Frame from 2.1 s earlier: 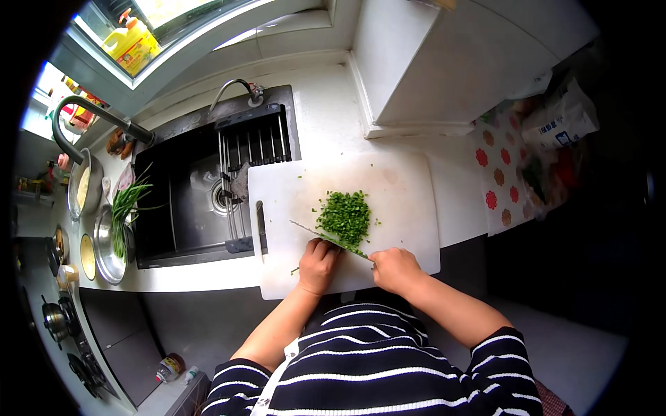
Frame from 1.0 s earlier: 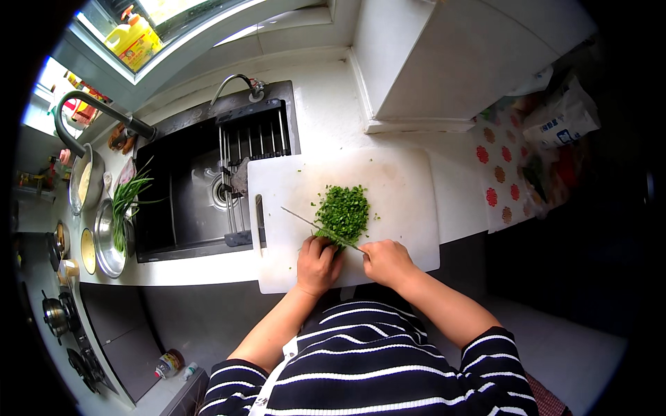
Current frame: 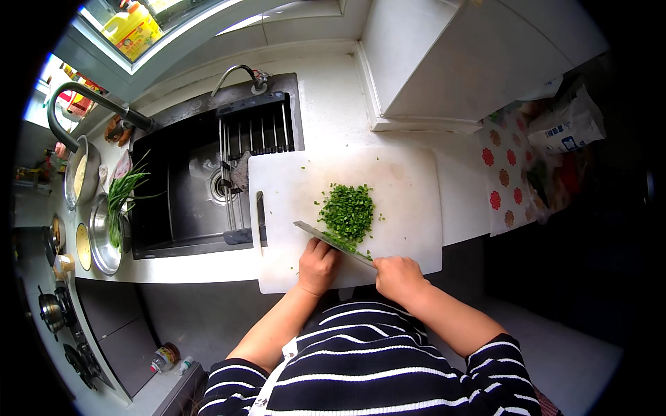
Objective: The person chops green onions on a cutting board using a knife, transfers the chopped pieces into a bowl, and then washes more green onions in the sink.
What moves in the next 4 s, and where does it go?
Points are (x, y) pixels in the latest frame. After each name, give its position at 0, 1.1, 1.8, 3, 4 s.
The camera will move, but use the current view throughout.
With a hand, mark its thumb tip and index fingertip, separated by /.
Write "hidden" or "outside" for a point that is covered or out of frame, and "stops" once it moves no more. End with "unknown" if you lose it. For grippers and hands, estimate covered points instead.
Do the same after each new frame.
steel kitchen cleaver: (335, 243) (333, 239) (324, 222) (334, 230) (330, 233)
left hand: (337, 251)/(339, 246) (338, 250)/(337, 249) (338, 254)/(338, 248) (340, 255)/(324, 237) (332, 256)/(329, 251)
right hand: (383, 273)/(380, 272) (378, 269)/(375, 268) (362, 251)/(359, 248) (372, 262)/(367, 257) (371, 264)/(366, 260)

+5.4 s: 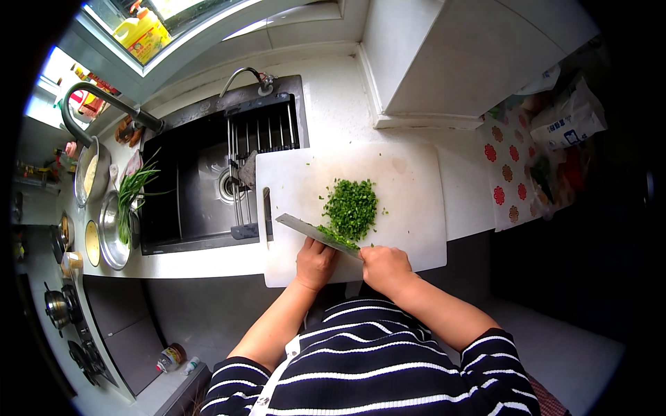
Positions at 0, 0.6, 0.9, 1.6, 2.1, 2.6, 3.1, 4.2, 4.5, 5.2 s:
steel kitchen cleaver: (321, 236) (327, 235) (313, 227) (329, 236) (309, 225) (328, 235) (313, 230) (327, 228) (327, 232) (326, 233)
right hand: (369, 262)/(366, 260) (375, 265)/(375, 264) (358, 256)/(356, 254) (378, 263)/(375, 261) (352, 248)/(352, 248) (374, 262)/(373, 261) (360, 257)/(359, 254) (369, 252)/(365, 249) (371, 256)/(369, 255) (373, 260)/(367, 259)

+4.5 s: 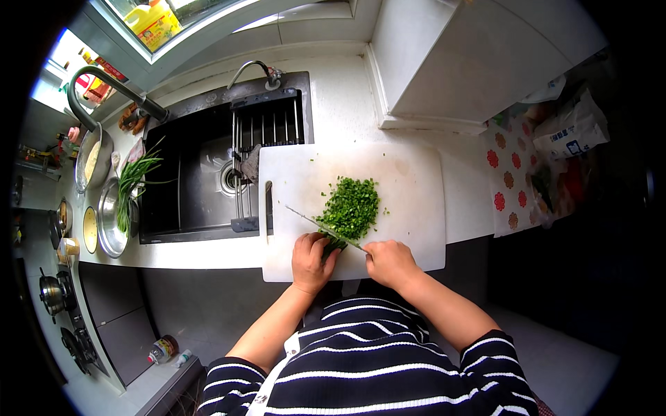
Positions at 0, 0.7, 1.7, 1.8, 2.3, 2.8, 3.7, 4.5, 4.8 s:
steel kitchen cleaver: (328, 229) (327, 230) (322, 234) (322, 235) (329, 242) (313, 231) (323, 227) (332, 235) (324, 230)
left hand: (335, 250)/(327, 239) (335, 250)/(333, 245) (338, 250)/(339, 242) (337, 250)/(338, 242) (334, 250)/(337, 244) (333, 251)/(336, 247) (337, 244)/(340, 239) stops
right hand: (370, 255)/(368, 255) (372, 260)/(367, 258) (368, 259)/(365, 257) (368, 260)/(364, 258) (378, 267)/(375, 266) (357, 255)/(356, 253) (368, 256)/(368, 255) (379, 262)/(377, 262) (368, 257)/(370, 256)

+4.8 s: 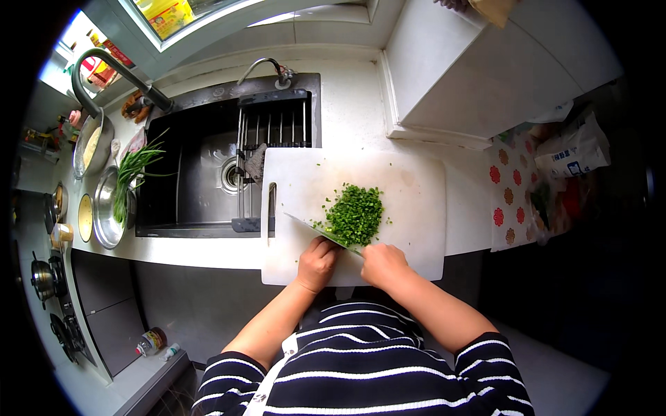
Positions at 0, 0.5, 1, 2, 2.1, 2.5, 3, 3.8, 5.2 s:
steel kitchen cleaver: (326, 235) (326, 219) (333, 231) (329, 240) (328, 240) (325, 229) (323, 240) (329, 244) (310, 229)
left hand: (335, 252)/(340, 248) (334, 256)/(338, 248) (340, 256)/(328, 239) (335, 253)/(336, 250) (334, 253)/(337, 251) stops
right hand: (368, 265)/(369, 264) (362, 251)/(359, 251) (368, 260)/(368, 263) (372, 269)/(370, 268) (370, 269)/(369, 268) (364, 264)/(362, 262) (366, 272)/(364, 269) (371, 272)/(368, 271) (349, 259)/(348, 257)

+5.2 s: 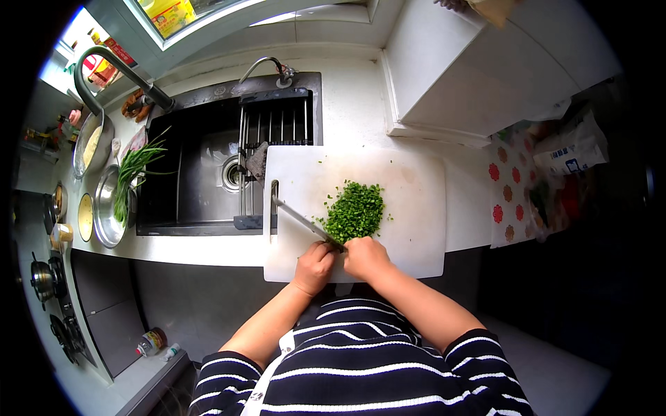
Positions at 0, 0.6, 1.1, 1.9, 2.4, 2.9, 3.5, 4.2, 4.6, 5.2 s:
steel kitchen cleaver: (311, 226) (325, 238) (316, 224) (308, 230) (326, 241) (313, 217) (325, 244) (304, 231) (316, 228) (317, 239)
right hand: (350, 255)/(349, 253) (366, 270)/(365, 268) (353, 253)/(350, 252) (347, 259)/(346, 258) (364, 272)/(362, 271) (341, 249)/(340, 248) (362, 274)/(359, 273) (340, 259)/(340, 258) (350, 256)/(351, 257) (358, 266)/(355, 265)

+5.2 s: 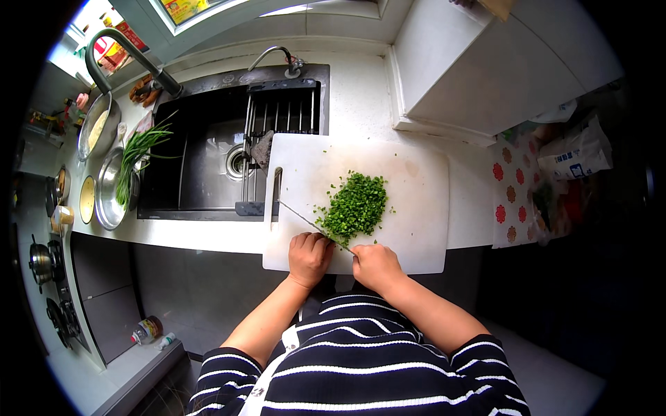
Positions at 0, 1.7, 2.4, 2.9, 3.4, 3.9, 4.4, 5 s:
steel kitchen cleaver: (318, 229) (314, 233) (319, 223) (319, 213) (308, 221) (312, 224) stops
right hand: (359, 258)/(355, 257) (356, 259)/(355, 260) (359, 254)/(357, 253) (353, 248)/(351, 247) (347, 249)/(347, 249) (350, 254)/(350, 254) stops

